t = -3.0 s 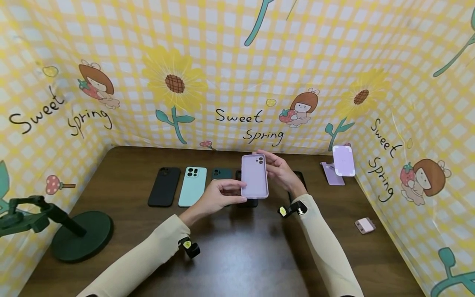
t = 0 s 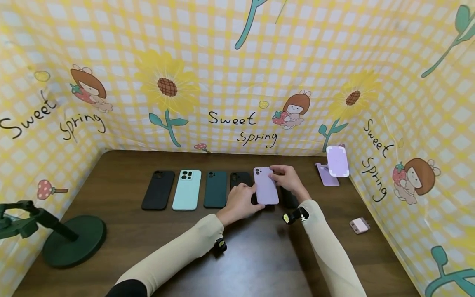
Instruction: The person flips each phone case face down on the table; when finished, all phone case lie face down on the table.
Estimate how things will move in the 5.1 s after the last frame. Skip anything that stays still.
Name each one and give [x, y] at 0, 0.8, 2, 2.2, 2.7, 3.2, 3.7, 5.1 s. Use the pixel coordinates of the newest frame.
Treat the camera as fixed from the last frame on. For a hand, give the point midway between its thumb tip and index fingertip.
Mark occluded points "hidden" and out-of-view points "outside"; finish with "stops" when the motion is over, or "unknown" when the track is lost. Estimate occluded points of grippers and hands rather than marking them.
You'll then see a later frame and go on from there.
black phone case: [289, 195] [289, 195] [289, 195] [289, 195] [298, 188] [265, 174] [238, 178] [244, 180]
left hand: [253, 194] [253, 198] [268, 197] [278, 203] [281, 206] [252, 194] [229, 199] [237, 196]
right hand: [261, 171] [259, 181] unknown

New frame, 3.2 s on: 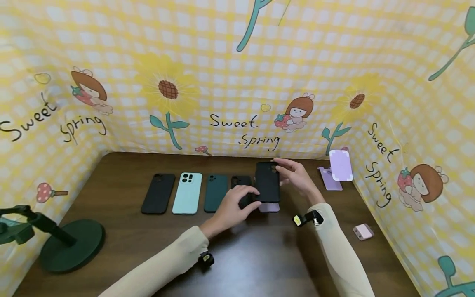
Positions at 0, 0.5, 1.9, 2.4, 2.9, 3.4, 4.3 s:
black phone case: [267, 181] [242, 186] [248, 189] [243, 192] [244, 187] [258, 183] [294, 194]
left hand: [254, 198] [230, 203] [238, 201] [242, 201] [233, 194] [245, 190] [281, 200]
right hand: [267, 163] [246, 165] [244, 166] [241, 169] [249, 164] [262, 162] [290, 180]

